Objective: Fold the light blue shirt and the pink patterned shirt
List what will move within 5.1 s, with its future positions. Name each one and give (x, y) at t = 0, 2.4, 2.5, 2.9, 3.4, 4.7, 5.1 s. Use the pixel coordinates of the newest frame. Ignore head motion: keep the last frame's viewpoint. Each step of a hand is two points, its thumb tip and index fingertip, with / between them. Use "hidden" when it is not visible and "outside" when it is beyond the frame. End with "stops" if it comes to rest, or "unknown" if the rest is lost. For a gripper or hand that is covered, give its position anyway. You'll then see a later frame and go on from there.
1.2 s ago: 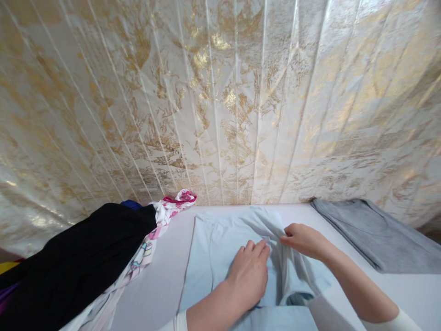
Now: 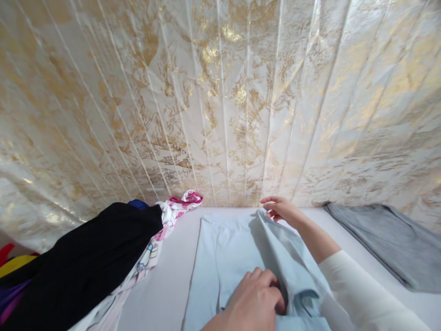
light blue shirt: (247, 262) (245, 270) (244, 269) (249, 271) (250, 277) (248, 273) (247, 271)
right hand: (264, 209)/(261, 206) (271, 216)/(273, 215) (271, 221)/(272, 218) (279, 235)/(270, 223) (279, 255)/(268, 255) unknown

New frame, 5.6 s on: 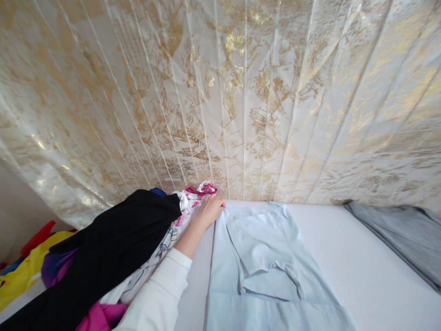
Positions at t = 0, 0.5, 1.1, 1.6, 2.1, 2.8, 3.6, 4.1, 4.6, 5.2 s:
left hand: (227, 208)/(226, 202) (232, 210)/(233, 214) (266, 268)/(269, 256) (281, 271)/(291, 269) (280, 264)/(289, 264) (289, 264)/(287, 266) outside/(304, 284) (306, 317)/(302, 284) (234, 232)/(237, 228) (229, 230)/(234, 228)

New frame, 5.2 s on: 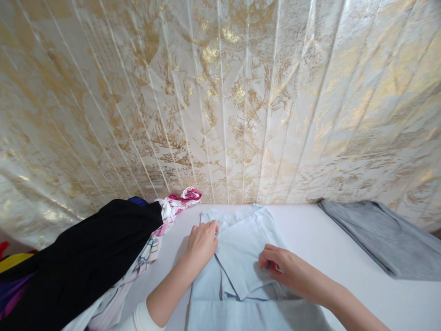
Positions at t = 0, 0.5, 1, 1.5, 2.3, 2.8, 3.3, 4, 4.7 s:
left hand: (213, 237)/(218, 234) (277, 271)/(273, 250) (290, 290)/(279, 255) (291, 303)/(284, 264) (287, 299)/(283, 263) (292, 305)/(282, 263) (287, 300)/(278, 260) (243, 248)/(244, 226) (209, 214)/(214, 208)
right hand: (277, 271)/(262, 272) (273, 209)/(270, 213) (268, 206)/(269, 210) (271, 206)/(274, 215) (271, 216)/(272, 216) (275, 211)/(273, 213) (271, 228)/(265, 216) (261, 236)/(260, 220) (254, 238)/(253, 220)

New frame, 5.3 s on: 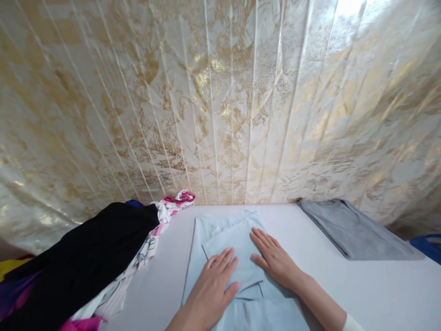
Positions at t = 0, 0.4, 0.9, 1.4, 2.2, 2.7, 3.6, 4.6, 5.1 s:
light blue shirt: (237, 262) (237, 265) (237, 265) (237, 265) (237, 265) (239, 271) (236, 269) (238, 272) (235, 269)
left hand: (236, 282)/(242, 259) (210, 259)/(222, 245) (204, 261)/(223, 247) (218, 300)/(220, 300) (178, 292)/(188, 290) (191, 318)/(201, 309) (196, 306)/(202, 309) (193, 289)/(200, 291) unknown
right hand: (252, 259)/(249, 237) (253, 259)/(247, 239) (276, 253)/(268, 251) (275, 257)/(271, 261) (256, 287)/(246, 288) (231, 317)/(220, 311) (224, 326)/(215, 321) (230, 300)/(221, 303) (273, 324)/(259, 292)

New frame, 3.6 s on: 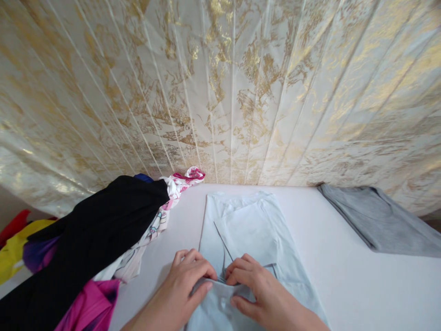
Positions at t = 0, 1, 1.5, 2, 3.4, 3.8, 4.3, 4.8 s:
left hand: (209, 281)/(214, 285) (205, 264)/(211, 266) unknown
right hand: (236, 302)/(228, 298) (242, 278)/(233, 280) (287, 305)/(274, 275) (296, 300)/(285, 277) (326, 305)/(319, 311) (317, 299)/(303, 294) (314, 297)/(312, 298) (307, 289)/(310, 297)

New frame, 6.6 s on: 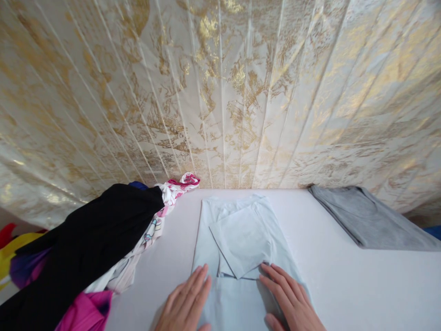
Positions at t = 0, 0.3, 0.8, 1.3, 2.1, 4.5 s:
left hand: (201, 309)/(215, 281) (197, 285)/(211, 276) (195, 285)/(208, 278) (188, 299)/(200, 306) (200, 289)/(200, 298) unknown
right hand: (269, 313)/(257, 280) (254, 289)/(237, 283) (228, 274)/(217, 279) (228, 274)/(219, 280) (229, 285)/(222, 286) (277, 320)/(274, 280)

